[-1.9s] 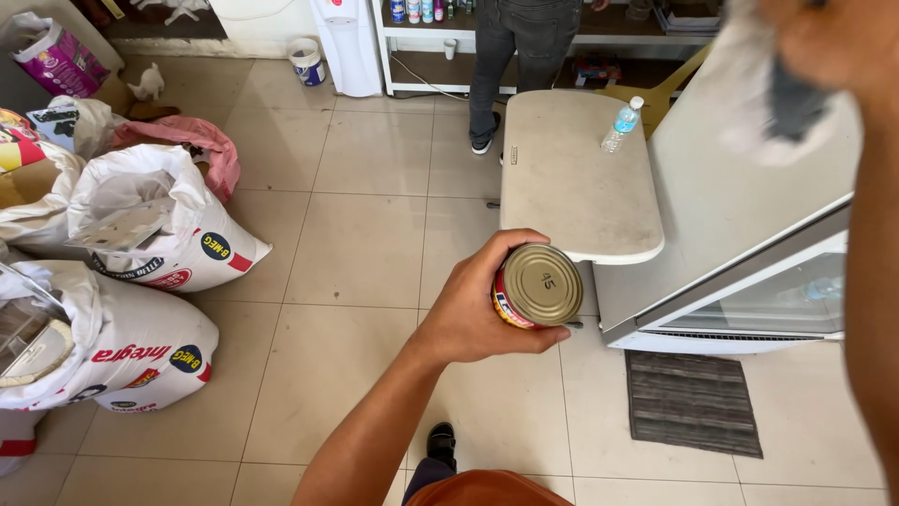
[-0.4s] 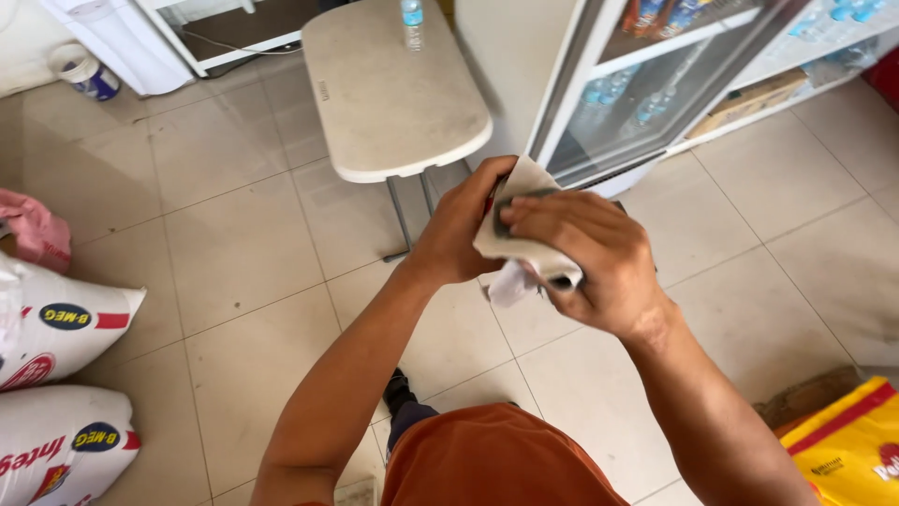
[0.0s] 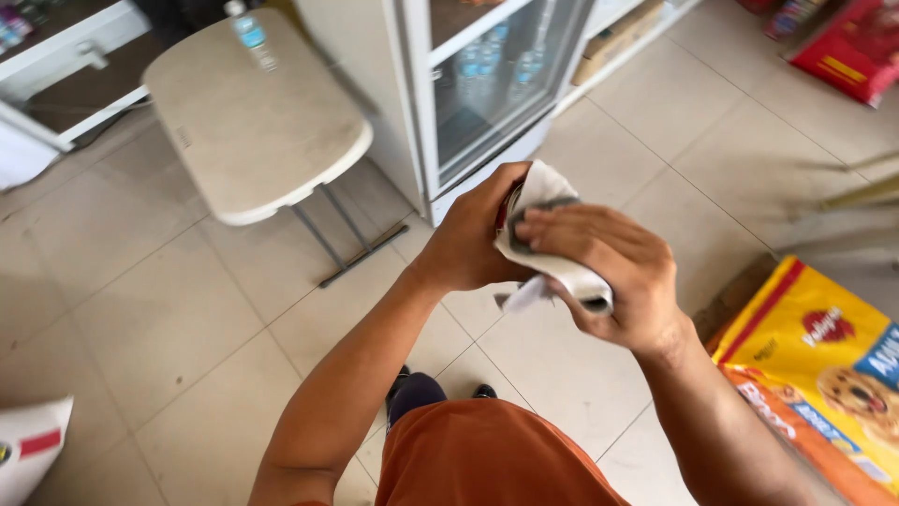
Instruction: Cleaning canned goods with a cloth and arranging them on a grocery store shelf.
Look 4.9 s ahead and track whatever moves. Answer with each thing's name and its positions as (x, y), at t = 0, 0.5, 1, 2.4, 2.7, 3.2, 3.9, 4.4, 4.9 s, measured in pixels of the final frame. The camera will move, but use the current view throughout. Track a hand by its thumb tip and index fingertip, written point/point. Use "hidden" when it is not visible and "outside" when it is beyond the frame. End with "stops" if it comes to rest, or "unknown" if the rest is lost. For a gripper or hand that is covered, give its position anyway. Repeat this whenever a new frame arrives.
red and yellow beef loaf can: (511, 214) (723, 224) (831, 226) outside outside outside outside outside outside
white and grey cloth: (545, 239) (799, 279) outside outside outside outside outside outside outside
left hand: (557, 276)/(547, 177) (727, 285)/(768, 191) (818, 281)/outside outside outside outside outside outside outside
right hand: (536, 268)/(537, 238) (769, 300)/(793, 272) outside outside outside outside outside outside outside

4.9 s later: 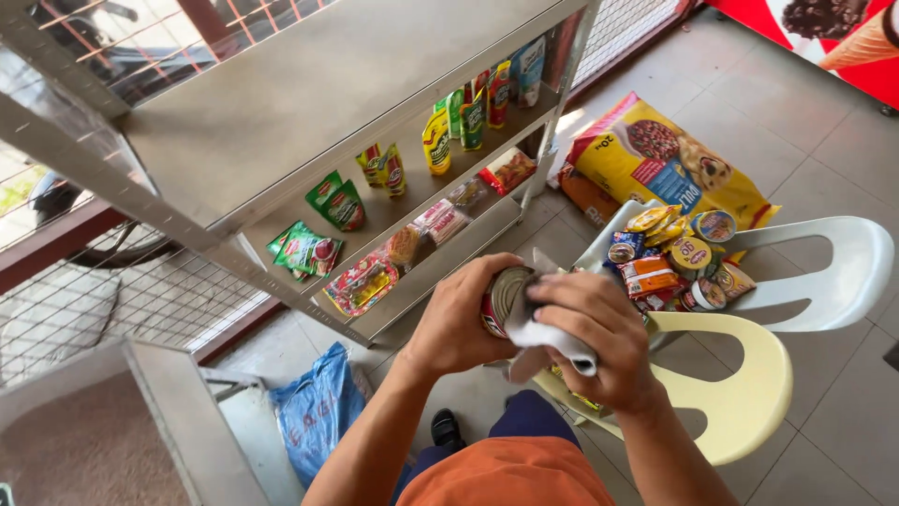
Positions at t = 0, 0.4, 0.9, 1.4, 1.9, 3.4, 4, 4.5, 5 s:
red and yellow beef loaf can: (504, 302) (527, 245) (550, 194) (545, 171) (531, 185) (476, 132) (486, 136) (479, 144) (474, 148)
white and grey cloth: (541, 323) (559, 271) (597, 203) (600, 181) (578, 182) (500, 131) (545, 118) (509, 146) (497, 150)
left hand: (523, 329)/(517, 259) (539, 271)/(542, 208) (567, 213)/(552, 151) (570, 199)/(545, 135) (561, 205)/(534, 147) (496, 164)/(479, 94) (507, 170)/(486, 100) (500, 175)/(482, 106) (494, 179)/(477, 108)
right hand: (537, 339)/(536, 313) (557, 306)/(558, 276) (605, 225)/(597, 211) (599, 192)/(590, 181) (569, 200)/(566, 183) (497, 135)/(497, 131) (577, 108)/(559, 105) (507, 153)/(506, 144) (494, 156)/(492, 149)

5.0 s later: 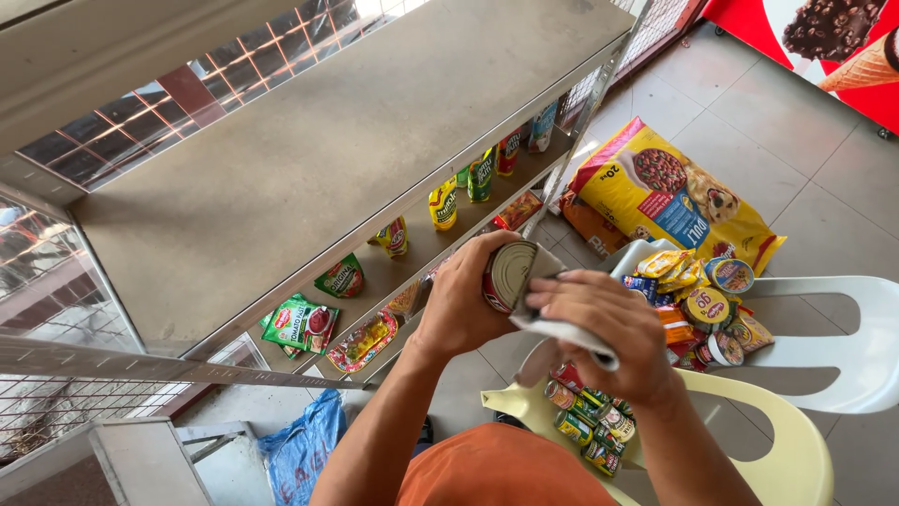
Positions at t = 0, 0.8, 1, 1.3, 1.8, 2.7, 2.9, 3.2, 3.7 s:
red and yellow beef loaf can: (508, 277) (504, 249) (510, 244) (507, 238) (507, 244) (521, 282) (552, 294) (549, 287) (636, 287)
white and grey cloth: (551, 312) (569, 297) (526, 304) (541, 281) (548, 282) (552, 303) (589, 259) (589, 298) (681, 294)
left hand: (533, 311)/(514, 233) (484, 217)/(512, 222) (483, 217)/(527, 232) (480, 215)/(532, 223) (479, 218)/(527, 223) (495, 238)/(539, 259) (533, 253)/(550, 271) (533, 240)/(565, 253) (612, 231)/(633, 249)
right hand: (549, 324)/(543, 307) (611, 319)/(594, 282) (524, 350)/(523, 304) (545, 309)/(546, 271) (547, 294)/(546, 270) (546, 262)/(536, 246) (596, 211)/(580, 215) (574, 271)/(584, 221) (668, 249)/(670, 243)

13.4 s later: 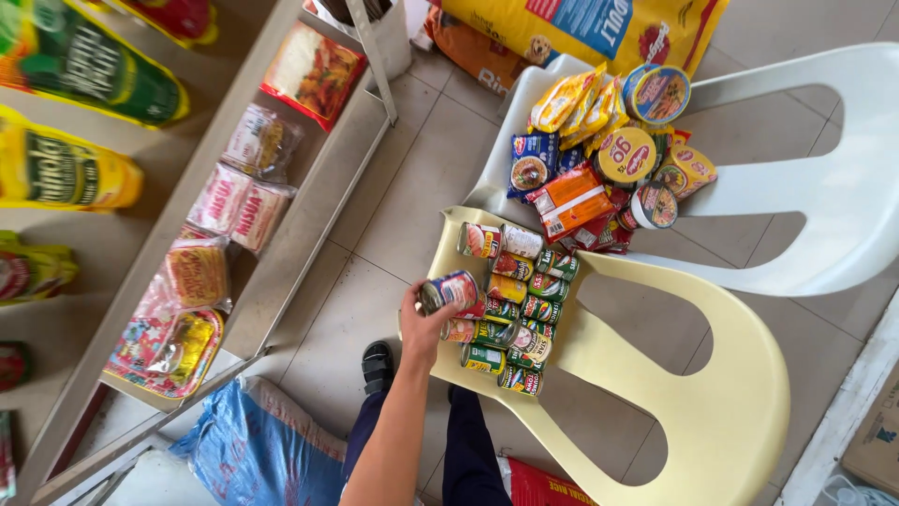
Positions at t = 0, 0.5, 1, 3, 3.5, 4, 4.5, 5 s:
red and yellow beef loaf can: (480, 240) (480, 240) (480, 240) (475, 226) (466, 285) outside outside outside
blue corned beef can: (448, 292) (349, 373) outside (485, 268) stops
left hand: (456, 305)/(428, 282) (286, 438)/(304, 346) outside (482, 237)/(467, 237) (461, 303)/(459, 274) outside/(399, 496) outside outside

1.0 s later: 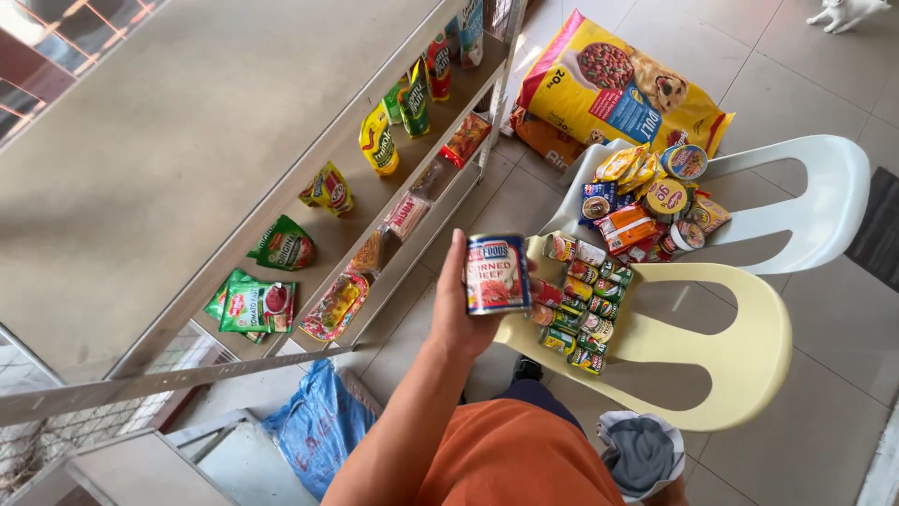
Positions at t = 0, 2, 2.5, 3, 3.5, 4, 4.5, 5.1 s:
red and yellow beef loaf can: (559, 247) (552, 230) (570, 234) (576, 271) (512, 291) (443, 289) (451, 259) (487, 251)
white and grey cloth: (639, 453) hidden hidden hidden (586, 263) (474, 247) (474, 233) (522, 224)
blue corned beef can: (496, 274) (549, 271) stops
left hand: (454, 234)/(511, 237) (553, 243)/(541, 243) (562, 250)/(554, 241) (541, 280)/(572, 274) (478, 268)/(498, 248) (421, 256)/(451, 248) (435, 214)/(462, 196) (455, 189)/(480, 176)

